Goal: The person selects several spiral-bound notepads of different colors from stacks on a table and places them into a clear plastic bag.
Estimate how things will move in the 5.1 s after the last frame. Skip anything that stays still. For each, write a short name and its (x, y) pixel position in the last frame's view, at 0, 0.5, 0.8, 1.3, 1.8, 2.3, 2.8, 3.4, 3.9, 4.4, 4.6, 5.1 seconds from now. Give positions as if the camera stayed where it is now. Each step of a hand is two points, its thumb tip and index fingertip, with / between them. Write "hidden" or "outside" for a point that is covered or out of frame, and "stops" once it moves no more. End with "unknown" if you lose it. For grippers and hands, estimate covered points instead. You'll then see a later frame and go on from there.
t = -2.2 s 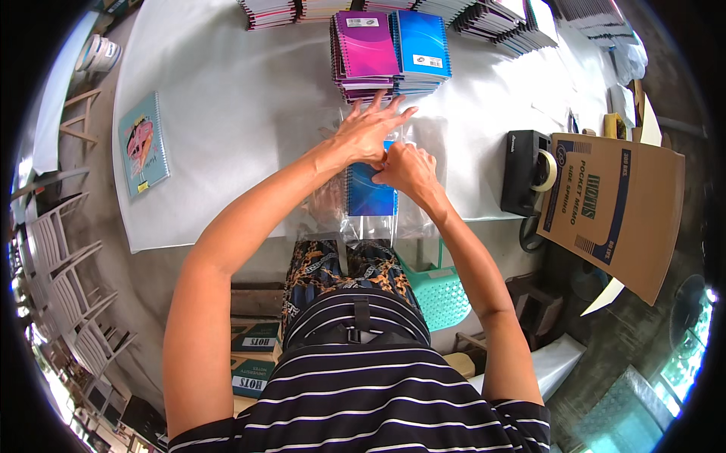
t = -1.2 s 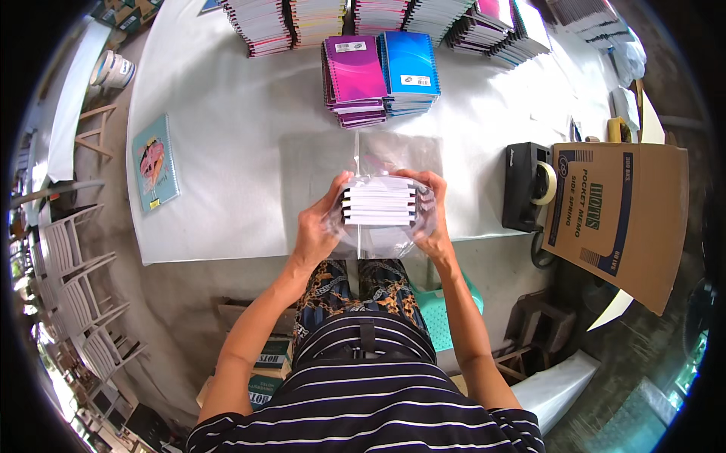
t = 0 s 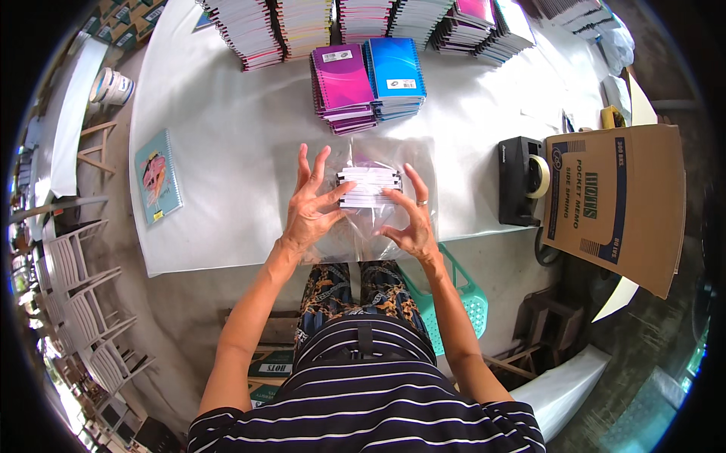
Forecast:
left hand: (351, 213)/(358, 184) (351, 213)/(351, 186) (355, 210)/(356, 181) (347, 210)/(357, 188) (354, 206)/(363, 187) (356, 191)/(370, 161) (344, 210)/(372, 174) (327, 203)/(366, 176) (329, 198)/(365, 174) (350, 196)/(378, 171) (348, 195)/(375, 173) (370, 195)/(391, 164)
right hand: (372, 237)/(387, 190) (373, 238)/(389, 196) (368, 209)/(372, 186) (394, 225)/(400, 192) (374, 202)/(381, 191) (376, 189)/(382, 172) (385, 210)/(370, 187) (532, 210)/(526, 213) (507, 230)/(509, 233) (370, 230)/(369, 241) (375, 215)/(373, 228) (368, 205)/(368, 216)

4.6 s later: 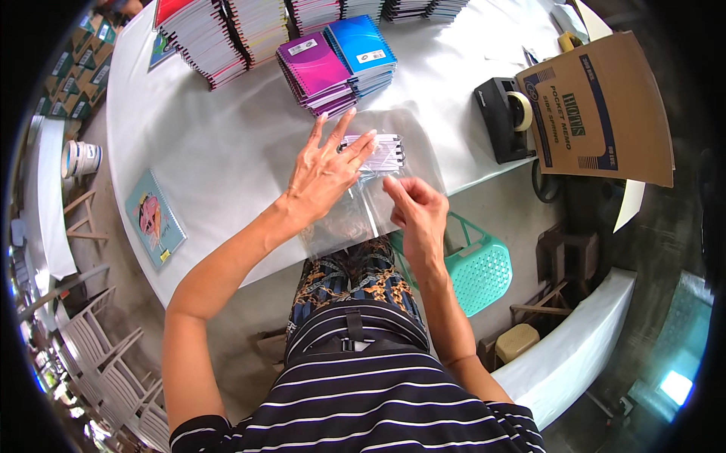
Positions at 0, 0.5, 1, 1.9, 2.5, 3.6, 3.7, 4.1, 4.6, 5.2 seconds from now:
plastic-wrapped pack of notepads: (375, 154) (380, 158) (386, 159) (342, 169) (344, 169) (342, 164) (342, 165) (343, 171) (350, 175) (349, 175)
left hand: (353, 172)/(373, 143) (374, 166)/(385, 132) (383, 163)/(384, 95) (301, 169)/(291, 132) (321, 205)/(321, 176) (340, 168)/(339, 133) (338, 168)/(342, 141) (334, 184)/(348, 156) (320, 201)/(348, 164) unknown
right hand: (386, 180)/(387, 194) (374, 177)/(376, 188) (359, 190)/(341, 180) (389, 164)/(393, 169) (374, 207)/(370, 168) (356, 166)/(364, 151) (354, 160)/(362, 145) (360, 169)/(353, 161) (479, 164)/(473, 138) (534, 154)/(526, 152)

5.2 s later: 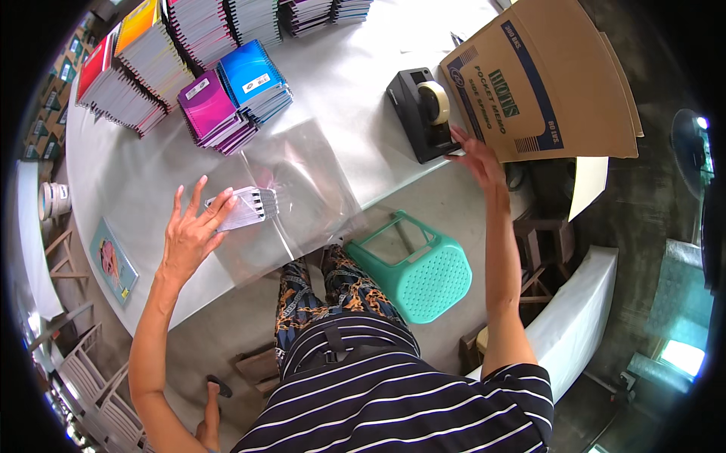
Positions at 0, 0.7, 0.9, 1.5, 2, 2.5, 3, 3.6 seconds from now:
plastic-wrapped pack of notepads: (233, 211) (227, 213) (233, 215) (262, 222) (235, 236) (78, 188) (69, 180) (69, 180)
right hand: (464, 144)/(456, 143) (247, 218)/(259, 229) (257, 224)/(265, 234) (295, 218)/(298, 221) (280, 217)/(287, 209) (87, 178)/(99, 156) (116, 189)/(111, 180) outside

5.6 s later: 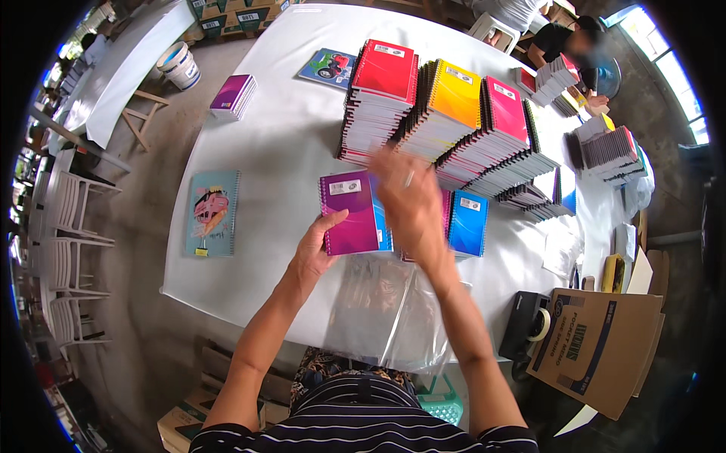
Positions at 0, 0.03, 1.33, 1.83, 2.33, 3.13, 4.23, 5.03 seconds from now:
bunch of assorted spiral notepads: (353, 212) (354, 207) (416, 192) (450, 219) (479, 234) (387, 232) (405, 248) (418, 243)
left hand: (342, 209)/(354, 202) (342, 204)/(353, 196) (391, 165)/(420, 171) (431, 188)/(451, 194) (472, 210)/(475, 213) (353, 224)/(373, 217) (371, 243)/(392, 241) (386, 241)/(404, 227)
right hand: (374, 189)/(377, 162) (378, 159)/(384, 130) (436, 228)/(418, 211) (545, 176)/(543, 167) (541, 160)/(539, 142) (455, 251)/(466, 227) (414, 300)/(411, 288) (506, 243)/(505, 241)

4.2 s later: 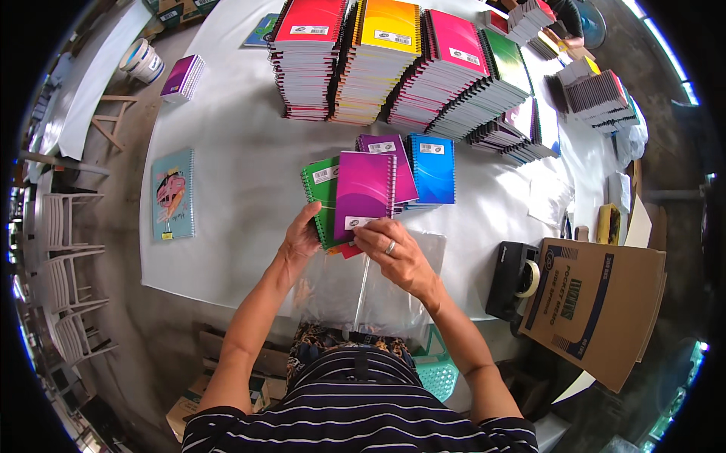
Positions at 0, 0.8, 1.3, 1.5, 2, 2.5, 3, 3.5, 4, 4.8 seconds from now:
bunch of assorted spiral notepads: (352, 200) (371, 193) (431, 211) (427, 213) (465, 251) (400, 281) (377, 286) (368, 284) stops
clear plastic wrapping sheet: (365, 285) (365, 285) (365, 285) (365, 285) (365, 285) (365, 285) (365, 285) (365, 285) (365, 285) (391, 293)
left hand: (316, 200)/(342, 196) (326, 195)/(352, 179) (388, 202)/(405, 193) (381, 206)/(399, 195) (418, 242)/(420, 216) (378, 294)/(371, 226) (359, 295)/(360, 248) (356, 273)/(350, 255) (358, 270)/(358, 262) (361, 272)/(357, 262)
right hand: (368, 257)/(360, 243) (468, 184)/(469, 182) (554, 141)/(569, 147) (546, 137)/(550, 145) (459, 227)/(460, 177) (387, 298)/(410, 252) (370, 297)/(392, 261) (375, 285)/(386, 258) (372, 280)/(383, 268) (422, 286)/(437, 286)

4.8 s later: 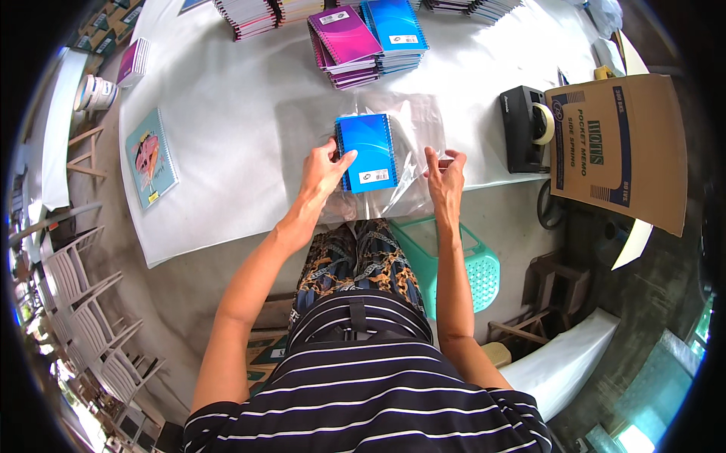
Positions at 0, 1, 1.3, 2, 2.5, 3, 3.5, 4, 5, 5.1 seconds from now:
clear plastic wrapping sheet: (397, 170) (386, 157) (374, 159) (364, 158) (353, 162) (361, 155) (362, 159) (365, 162) (371, 162) (372, 163)
left hand: (355, 151)/(349, 145) (367, 153)/(338, 132) (364, 155)/(336, 133) (331, 164)/(304, 141) (305, 196)/(290, 174) (337, 196)/(332, 168) (324, 140)/(340, 109) (344, 155)/(365, 143) (357, 152)/(376, 147) (359, 152)/(378, 145)
right hand: (427, 149)/(446, 151) (364, 212)/(357, 189) (400, 163)/(379, 150) (389, 173)/(360, 165) (390, 175)/(362, 164) (369, 174)/(357, 168) (352, 170)/(355, 169) (365, 160)/(372, 154) (387, 149)/(393, 146) (380, 150)/(384, 156)

